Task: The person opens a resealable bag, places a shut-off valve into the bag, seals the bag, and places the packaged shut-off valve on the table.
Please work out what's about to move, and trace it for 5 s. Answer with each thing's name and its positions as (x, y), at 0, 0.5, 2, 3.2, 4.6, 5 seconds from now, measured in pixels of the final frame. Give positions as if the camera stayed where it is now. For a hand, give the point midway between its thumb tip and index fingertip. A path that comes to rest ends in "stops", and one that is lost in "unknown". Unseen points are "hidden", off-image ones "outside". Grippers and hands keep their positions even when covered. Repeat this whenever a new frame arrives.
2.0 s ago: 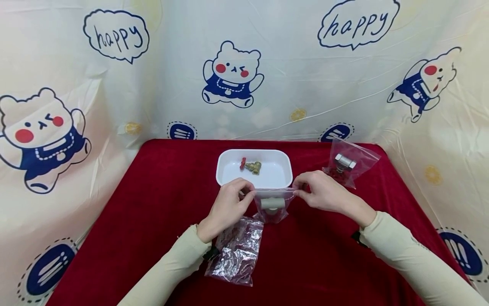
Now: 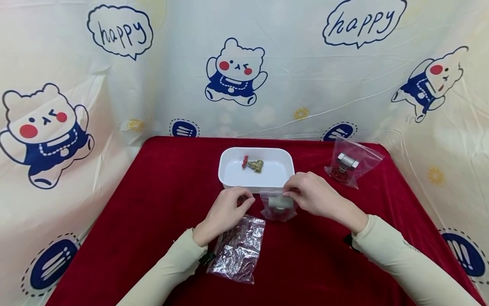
clear zip bag with gray-green valve: (279, 205) (287, 200) (316, 180) (332, 173) stops
left hand: (247, 201) (246, 200) (246, 200) (245, 200) (239, 197) (234, 205)
right hand: (277, 196) (286, 191) (318, 172) (337, 165) (302, 193) (290, 202)

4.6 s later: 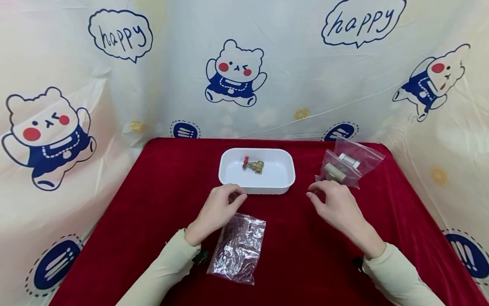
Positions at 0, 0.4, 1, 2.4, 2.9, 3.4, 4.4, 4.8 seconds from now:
empty clear zip bag: (238, 249) (238, 249) (238, 249) (251, 252) (255, 252) (255, 253) (254, 226) (260, 216)
left hand: (239, 198) (234, 206) (216, 224) (228, 242) (231, 245) (231, 247) (250, 210) (258, 198)
right hand: (302, 194) (290, 202) (277, 207) (259, 224) (259, 229) (260, 229) (263, 207) (264, 205)

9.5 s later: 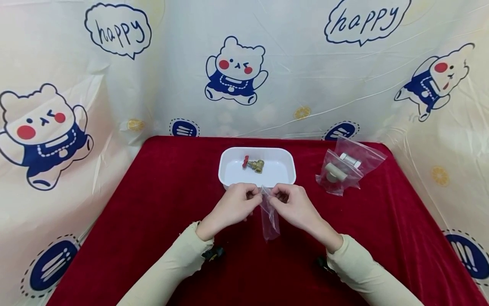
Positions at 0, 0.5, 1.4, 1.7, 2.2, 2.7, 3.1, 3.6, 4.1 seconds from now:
empty clear zip bag: (268, 214) (268, 211) (266, 210) (265, 210) (267, 208) (265, 208) (264, 210) (260, 219) (270, 227)
left hand: (251, 201) (258, 198) (260, 203) (259, 201) (257, 200) (252, 199) (247, 198) (254, 196) (257, 192)
right hand: (263, 200) (266, 198) (262, 198) (262, 201) (267, 203) (274, 202) (278, 203) (271, 199) (266, 208)

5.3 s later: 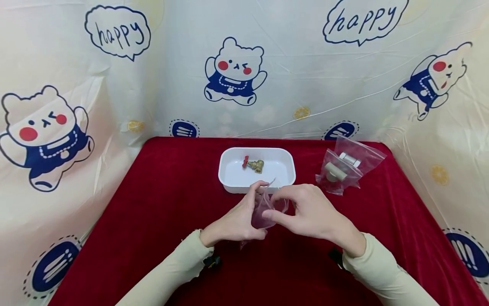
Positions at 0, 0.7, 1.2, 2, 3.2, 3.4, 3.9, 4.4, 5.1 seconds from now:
right hand: (262, 211) (258, 207) (266, 217) (273, 187) (263, 147) (262, 148) (253, 159) (252, 166) (255, 166)

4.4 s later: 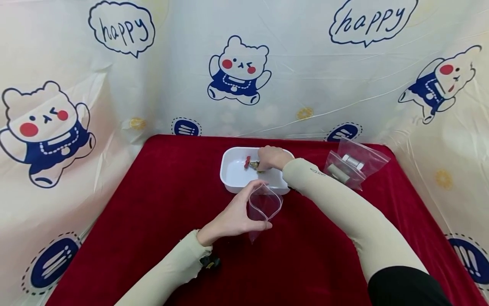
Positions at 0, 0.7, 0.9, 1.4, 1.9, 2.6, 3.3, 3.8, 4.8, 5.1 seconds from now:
brass valve with red handwheel: (254, 165) (257, 167) (258, 169) (258, 172) (257, 173) (258, 173) (260, 170) (259, 167) (266, 158) (268, 157)
right hand: (255, 166) (257, 166) (256, 166) (257, 171) (256, 169) (258, 173) (257, 170) (253, 166) (258, 157) (262, 156)

